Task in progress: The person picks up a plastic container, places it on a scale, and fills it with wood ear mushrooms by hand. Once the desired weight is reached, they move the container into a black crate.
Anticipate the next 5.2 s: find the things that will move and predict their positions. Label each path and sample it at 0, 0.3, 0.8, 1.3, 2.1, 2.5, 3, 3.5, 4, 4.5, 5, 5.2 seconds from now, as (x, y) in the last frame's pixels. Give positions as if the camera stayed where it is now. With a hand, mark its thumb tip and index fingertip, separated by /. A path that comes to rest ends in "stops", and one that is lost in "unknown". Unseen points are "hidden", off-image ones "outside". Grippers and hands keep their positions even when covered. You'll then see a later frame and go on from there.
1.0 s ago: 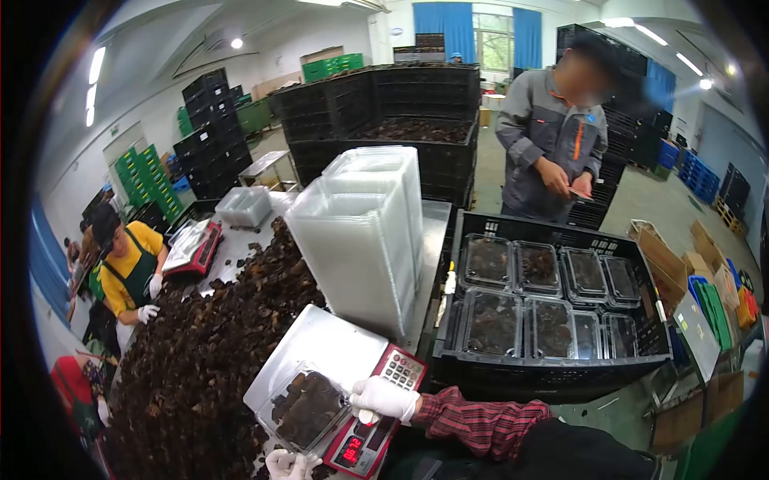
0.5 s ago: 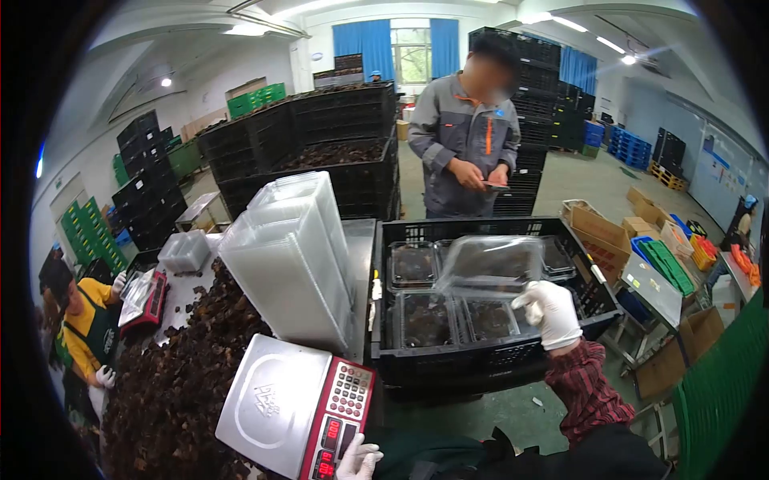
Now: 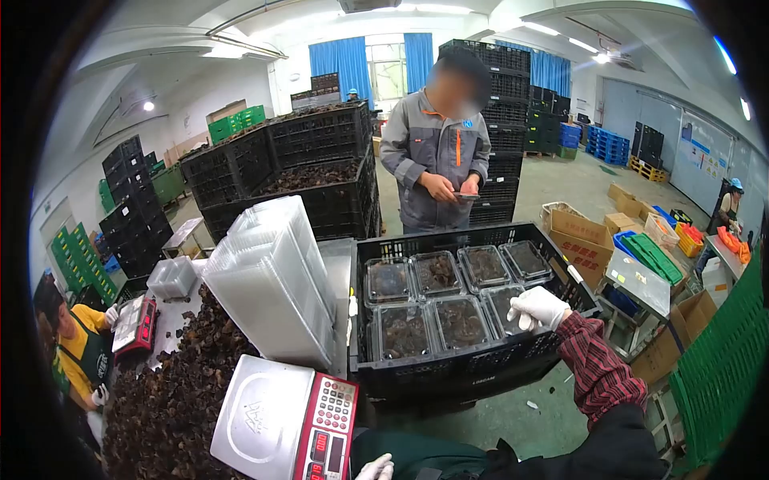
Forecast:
empty clear plastic clamshell container: hidden hidden hidden hidden hidden hidden hidden hidden hidden hidden (245, 220) (195, 294)
left hand: (390, 467)/(388, 457) (411, 463)/(408, 451) (399, 355)/(400, 341) (403, 349)/(401, 358) (403, 346)/(399, 361) (401, 359)/(399, 353) (289, 467)/(277, 459) outside outside outside outside outside
right hand: (512, 301)/(512, 319) (499, 232)/(491, 230) (514, 239)/(509, 244) (486, 255)/(478, 272) (510, 234)/(511, 249) (490, 253)/(492, 268) (481, 241)/(483, 259) (317, 263)/(331, 267) (252, 250)/(264, 243) (253, 251)/(263, 247) (251, 235)/(262, 233) (220, 336)/(217, 335)

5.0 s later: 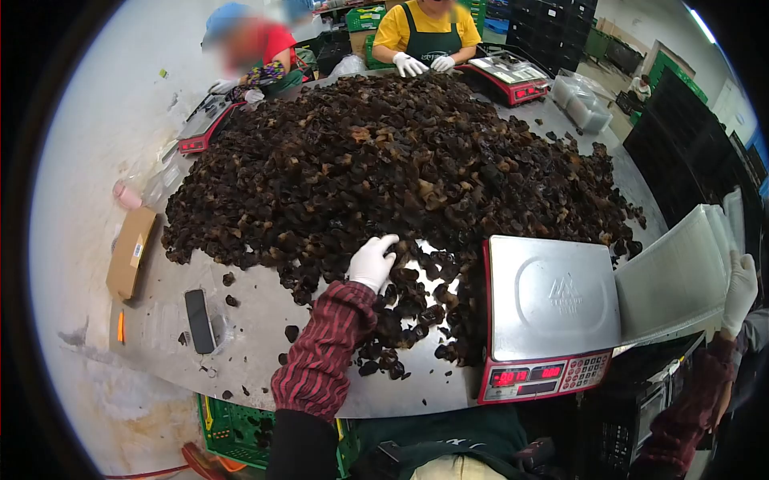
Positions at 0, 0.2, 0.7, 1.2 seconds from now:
empty clear plastic clamshell container: (733, 234) (695, 217) (543, 290) (543, 287)
left hand: (392, 257)/(394, 240) (360, 287)/(365, 273) (271, 387)/(262, 370) (313, 360)/(307, 349)
right hand: (732, 257)/(734, 269) (691, 287)/(689, 280) (558, 354)/(576, 336) (611, 329)/(608, 331)

